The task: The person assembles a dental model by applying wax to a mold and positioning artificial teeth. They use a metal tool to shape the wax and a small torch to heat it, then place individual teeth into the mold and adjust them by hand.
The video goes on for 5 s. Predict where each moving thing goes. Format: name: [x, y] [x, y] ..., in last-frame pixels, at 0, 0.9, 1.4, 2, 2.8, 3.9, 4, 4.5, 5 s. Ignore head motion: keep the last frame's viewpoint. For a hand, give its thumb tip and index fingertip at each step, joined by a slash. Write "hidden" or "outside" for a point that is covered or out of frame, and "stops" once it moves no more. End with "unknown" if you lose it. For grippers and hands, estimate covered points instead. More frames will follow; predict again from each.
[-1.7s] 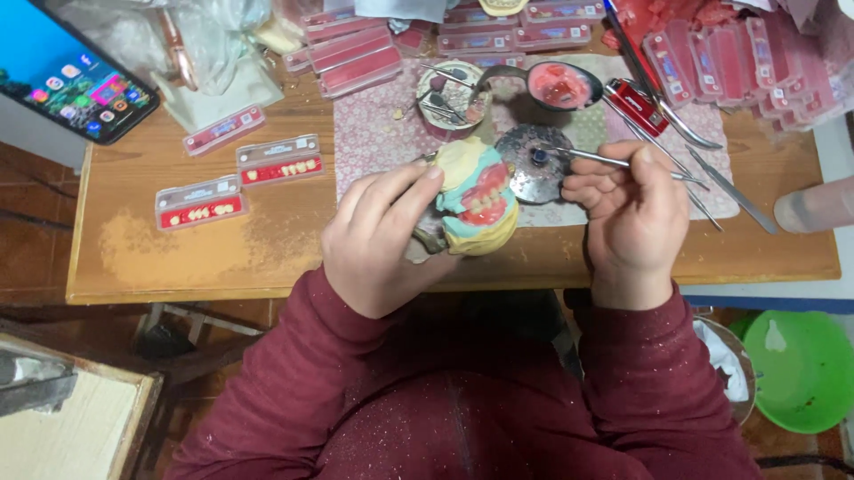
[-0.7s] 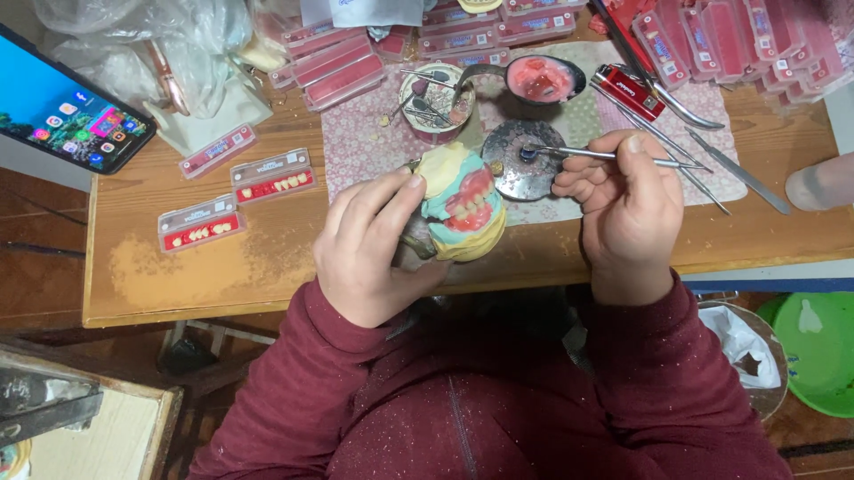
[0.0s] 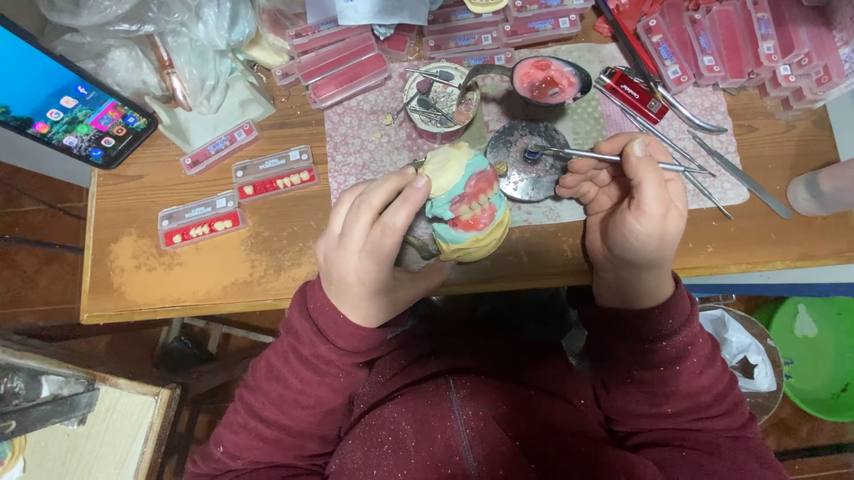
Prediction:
metal wax carving tool: [618, 160] [584, 209] [571, 210] [571, 216] [572, 214] [576, 227] [580, 224] [582, 221] [589, 221]
right hand: [644, 143]/[611, 150] [617, 190]/[582, 204] [593, 196]/[563, 208] [594, 204]/[563, 216] [596, 203]/[565, 212] [595, 224]/[561, 226] [601, 223]/[566, 223] [603, 215]/[567, 216] [612, 216]/[576, 217]

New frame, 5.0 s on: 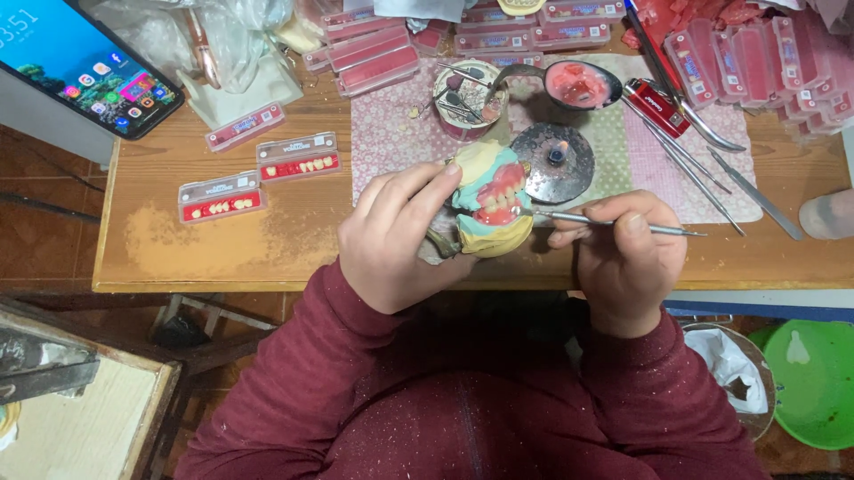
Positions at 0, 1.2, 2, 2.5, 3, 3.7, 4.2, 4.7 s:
metal wax carving tool: [611, 224] [600, 201] [709, 135] [704, 136] [714, 132] [711, 136] [716, 154] [635, 187]
right hand: [636, 220]/[598, 220] [624, 186]/[595, 201] [731, 121]/[689, 127] [717, 120]/[689, 123] [743, 114]/[705, 129] [722, 125]/[696, 125] [727, 159]/[727, 120] [647, 195]/[651, 184]

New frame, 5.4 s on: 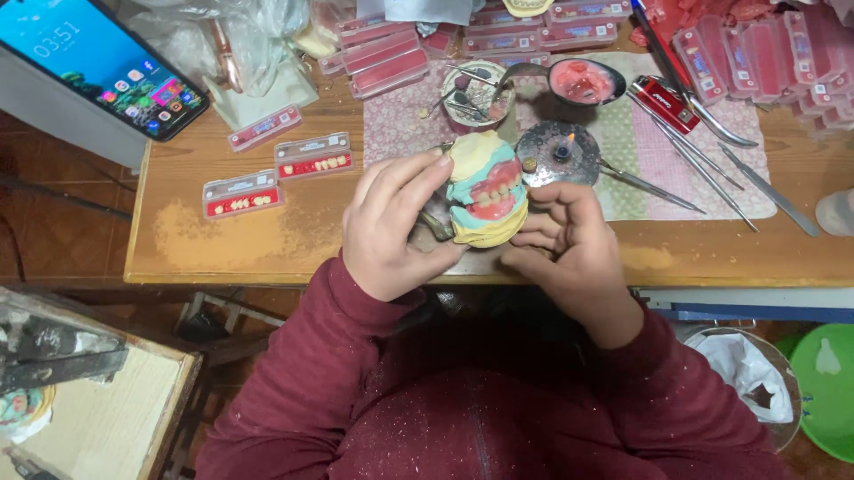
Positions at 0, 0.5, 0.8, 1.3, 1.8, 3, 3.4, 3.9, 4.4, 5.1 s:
dental model on metal articulator: [480, 191] [444, 184] [442, 185] [434, 187] [415, 188] [415, 188] [415, 188] [415, 188] [415, 188] hidden
left hand: [458, 239]/[443, 160] [403, 214]/[425, 162] [402, 210]/[427, 175] [392, 213]/[421, 177] [270, 253]/[260, 225] [257, 204]/[255, 206] [273, 195]/[271, 197] [268, 203]/[263, 202] [225, 223]/[217, 220] outside
right hand: [508, 256]/[537, 197] [456, 235]/[481, 175] [453, 232]/[484, 161] [474, 234]/[500, 163] [448, 320]/[461, 310] [261, 292]/[269, 200] [257, 304]/[263, 205] [252, 309]/[263, 203] [245, 303]/[252, 234] [187, 443]/[197, 455]

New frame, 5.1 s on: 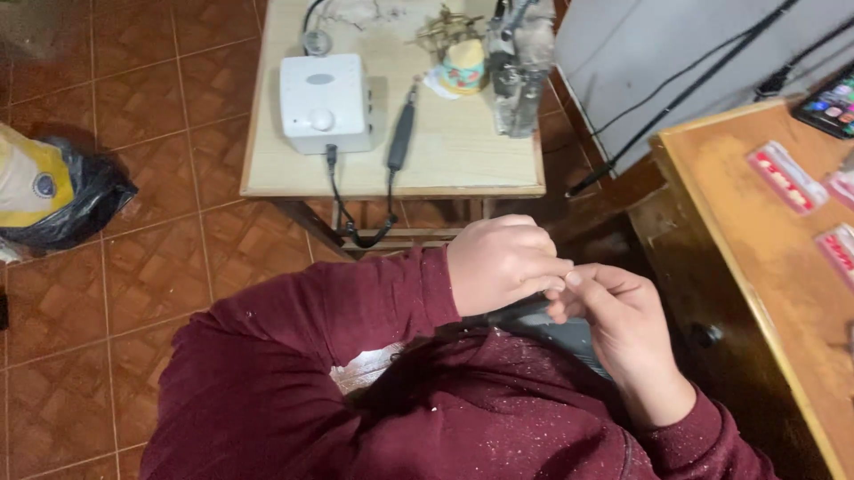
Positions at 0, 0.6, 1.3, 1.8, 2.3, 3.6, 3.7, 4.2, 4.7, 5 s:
rotary handpiece with pink bur: [402, 132] [398, 115] [535, 202] [526, 216] [506, 222] [513, 242] stops
small artificial tooth: hidden hidden hidden hidden [474, 203] [490, 228] stops
left hand: [555, 286]/[567, 274] [417, 145]/[410, 150] [382, 146]/[383, 146] [379, 147]/[387, 130] [472, 210]/[473, 197] [486, 228]/[485, 219] [486, 227]/[485, 220] [486, 227]/[485, 220] [490, 231]/[490, 219] [490, 233]/[492, 220]
right hand: [578, 278]/[559, 286] [489, 249]/[476, 222] [522, 182]/[515, 180] [535, 190]/[510, 198] [485, 231]/[491, 227] [483, 239]/[508, 246] [483, 238]/[506, 244] [482, 239]/[510, 244] stops

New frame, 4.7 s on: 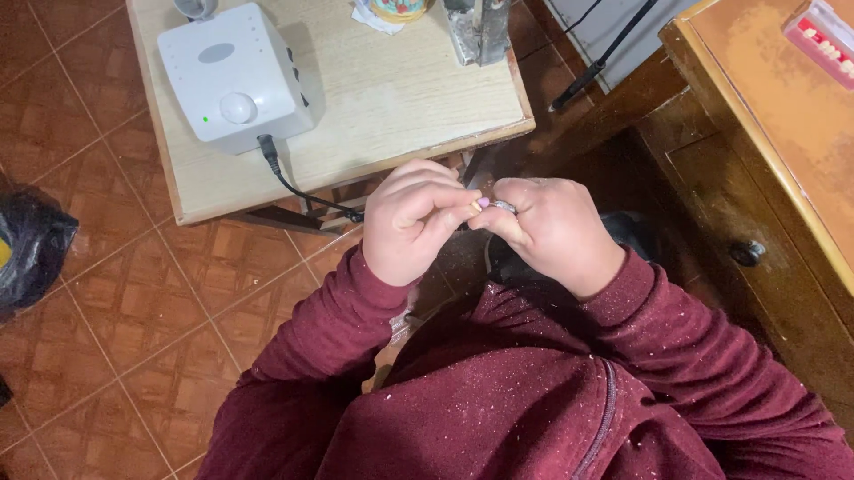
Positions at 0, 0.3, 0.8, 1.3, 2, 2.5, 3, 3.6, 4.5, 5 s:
right hand: [469, 222]/[499, 213] [470, 225]/[501, 215] [474, 217]/[499, 210] [472, 219]/[497, 219] [473, 219]/[497, 218] [475, 218]/[499, 213] [472, 210]/[474, 214] [472, 214]/[490, 211] [479, 219]/[503, 208] [474, 217]/[509, 208]

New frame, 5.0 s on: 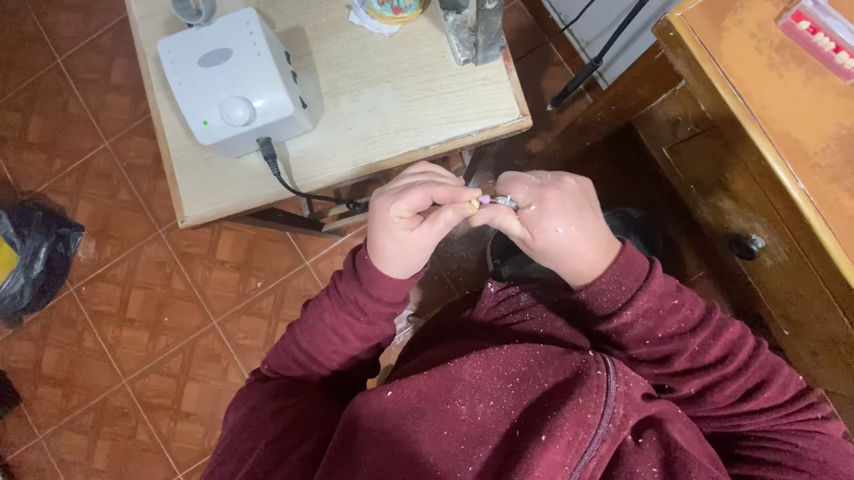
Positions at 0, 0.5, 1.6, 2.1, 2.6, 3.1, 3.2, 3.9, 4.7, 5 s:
rotary handpiece with pink bur: [504, 203] [502, 203] [531, 201] [532, 202] [564, 235] [597, 151] [585, 154] [284, 127] [619, 133] [619, 133]
small artificial tooth: [475, 203] [473, 200] [478, 207] [483, 213] [501, 249] [519, 285] [521, 290] hidden hidden hidden
left hand: [473, 208]/[473, 192] [473, 206]/[470, 193] [470, 207]/[469, 190] [476, 220]/[477, 206] [323, 124]/[321, 124] [486, 258]/[486, 253] [507, 286]/[509, 279] [297, 171]/[298, 168] outside outside
right hand: [472, 216]/[507, 206] [472, 213]/[492, 208] [484, 209]/[484, 220] [489, 219]/[481, 225] [508, 184]/[534, 178] [499, 156]/[531, 137] [486, 160]/[526, 143] [629, 280]/[607, 238] outside outside

